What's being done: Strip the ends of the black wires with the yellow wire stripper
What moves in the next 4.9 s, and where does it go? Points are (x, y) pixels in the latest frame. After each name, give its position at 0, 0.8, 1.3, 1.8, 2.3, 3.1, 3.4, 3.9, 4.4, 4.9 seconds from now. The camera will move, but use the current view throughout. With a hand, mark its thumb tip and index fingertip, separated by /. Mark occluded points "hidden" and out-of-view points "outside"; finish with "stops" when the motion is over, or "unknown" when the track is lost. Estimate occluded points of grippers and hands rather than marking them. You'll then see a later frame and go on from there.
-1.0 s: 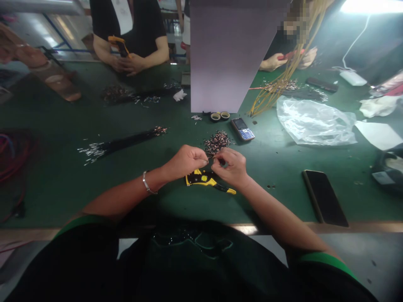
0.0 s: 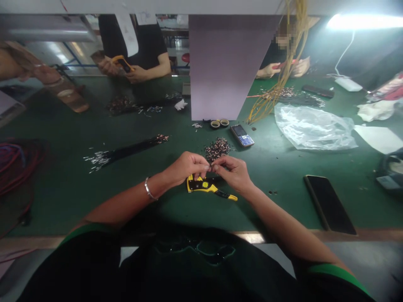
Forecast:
yellow and black wire stripper: (208, 186) (208, 186) (206, 186) (210, 186) (224, 165) (227, 171) (222, 173) (219, 175) stops
short black wire piece: (210, 166) (209, 168) (201, 159) (199, 152) (197, 148) (201, 154) (201, 154) (202, 157) stops
left hand: (211, 169)/(210, 171) (206, 169)/(206, 170) (201, 159)/(201, 160) (197, 153)/(196, 154) (195, 148)/(195, 148) (199, 156)/(201, 155) (199, 156)/(201, 155) (199, 159)/(202, 158) (199, 160)/(202, 160) (198, 160)/(200, 161)
right hand: (215, 166)/(213, 167) (214, 168)/(213, 168) (209, 181)/(209, 178) (219, 191)/(213, 180) (232, 173)/(222, 168) (233, 195)/(221, 178) (226, 196)/(215, 180) (223, 198)/(213, 183) (217, 196)/(215, 186) (216, 192)/(218, 189)

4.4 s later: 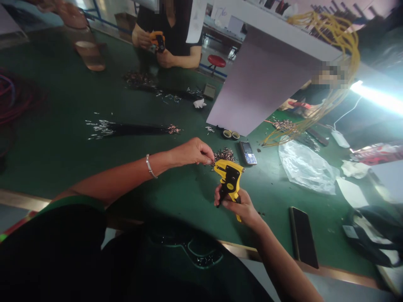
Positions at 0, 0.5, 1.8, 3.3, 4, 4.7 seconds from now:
right hand: (222, 203)/(219, 192) (220, 199)/(220, 196) (222, 191)/(223, 185) (224, 198)/(217, 187) (220, 199)/(218, 194) (217, 200)/(218, 197)

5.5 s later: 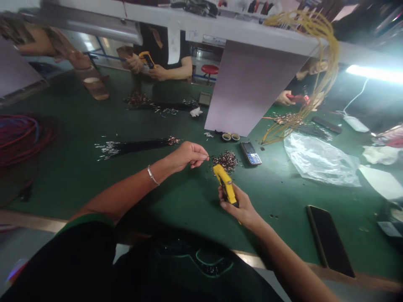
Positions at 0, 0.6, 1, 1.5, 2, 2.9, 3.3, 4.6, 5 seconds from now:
yellow and black wire stripper: (227, 188) (210, 200) (212, 200) (212, 200) (212, 200) (212, 200) (212, 200) (226, 187) (229, 188)
short black wire piece: (208, 158) (213, 162) (218, 171) (220, 172) (222, 177) (222, 175) (220, 179) (208, 150) (207, 152)
left hand: (207, 158)/(207, 160) (211, 163)/(212, 164) (215, 171)/(217, 172) (217, 175)/(218, 178) (216, 181)/(216, 186) (218, 177)/(218, 179) (220, 181)/(217, 180) (206, 154)/(208, 151) (206, 153)/(206, 153)
right hand: (220, 202)/(220, 191) (218, 198)/(216, 192) (226, 176)/(222, 171) (226, 174)/(220, 175) (226, 178)/(220, 180) (226, 178)/(224, 181) (225, 181)/(221, 184) (230, 197)/(225, 184) (233, 202)/(229, 184)

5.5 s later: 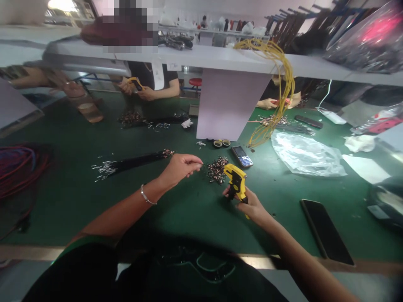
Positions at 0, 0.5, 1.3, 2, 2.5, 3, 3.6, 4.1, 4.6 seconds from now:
yellow and black wire stripper: (237, 187) (225, 187) (223, 188) (224, 190) (223, 194) (220, 193) (219, 191) (219, 185) (231, 182)
left hand: (201, 166)/(202, 165) (203, 169)/(205, 167) (203, 170)/(206, 170) (202, 171)/(207, 172) (203, 172)/(207, 173) (202, 172)/(206, 173) (202, 171)/(206, 172) (200, 171)/(203, 171) (202, 168)/(201, 170)
right hand: (237, 206)/(229, 191) (223, 207)/(216, 192) (219, 207)/(214, 192) (217, 206)/(217, 201) (215, 206)/(217, 204) (212, 204)/(216, 203) (212, 204)/(216, 201) (213, 200)/(216, 196) (223, 197)/(222, 189)

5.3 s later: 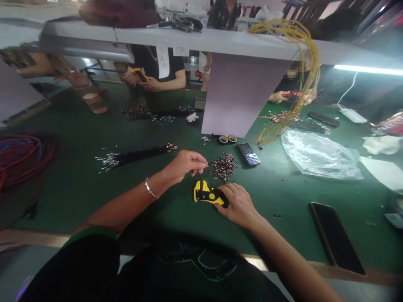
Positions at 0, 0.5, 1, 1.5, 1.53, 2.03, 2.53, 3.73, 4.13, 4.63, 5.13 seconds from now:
yellow and black wire stripper: (215, 197) (218, 200) (218, 200) (218, 200) (218, 200) (218, 200) (218, 200) (218, 200) (216, 198) (228, 184) (234, 181)
short black wire piece: (208, 166) (214, 177) (220, 193) (223, 193) (222, 192) (221, 196) (222, 191) (228, 166) (211, 166) (204, 165) (211, 165)
left hand: (208, 165)/(208, 166) (214, 179)/(214, 180) (215, 193)/(219, 197) (218, 194)/(219, 198) (219, 195)/(219, 197) (218, 197)/(215, 205) (220, 193)/(220, 197) (243, 178)/(242, 174) (209, 168)/(210, 168) (200, 169)/(204, 166) (206, 168)/(211, 167)
right hand: (218, 202)/(218, 191) (224, 192)/(221, 185) (226, 195)/(222, 197) (229, 195)/(226, 198) (229, 195)/(226, 199) (224, 196)/(221, 201) (228, 192)/(224, 195) (210, 202)/(203, 194) (218, 212)/(217, 190) (229, 188)/(226, 175) (236, 188)/(227, 175)

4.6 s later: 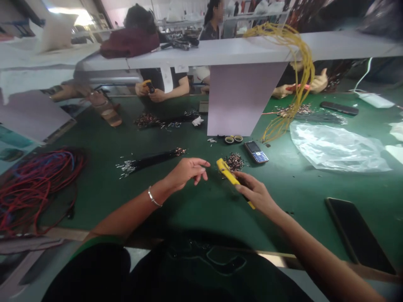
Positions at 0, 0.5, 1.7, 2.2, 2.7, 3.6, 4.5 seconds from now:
yellow and black wire stripper: (235, 182) (240, 179) (237, 172) (234, 175) (240, 185) (238, 183) (236, 182)
short black wire piece: (210, 165) (216, 166) (223, 176) (218, 178) (216, 173) (216, 164) (214, 163)
left hand: (207, 170)/(210, 166) (212, 169)/(216, 167) (220, 176)/(223, 182) (214, 181)/(216, 185) (214, 174)/(216, 176) (213, 164)/(218, 166) (212, 164)/(215, 166)
right hand: (235, 186)/(232, 174) (242, 185)/(233, 173) (224, 176)/(228, 166) (220, 178)/(225, 168) (227, 186)/(229, 179) (224, 192)/(225, 180) (226, 190)/(224, 182)

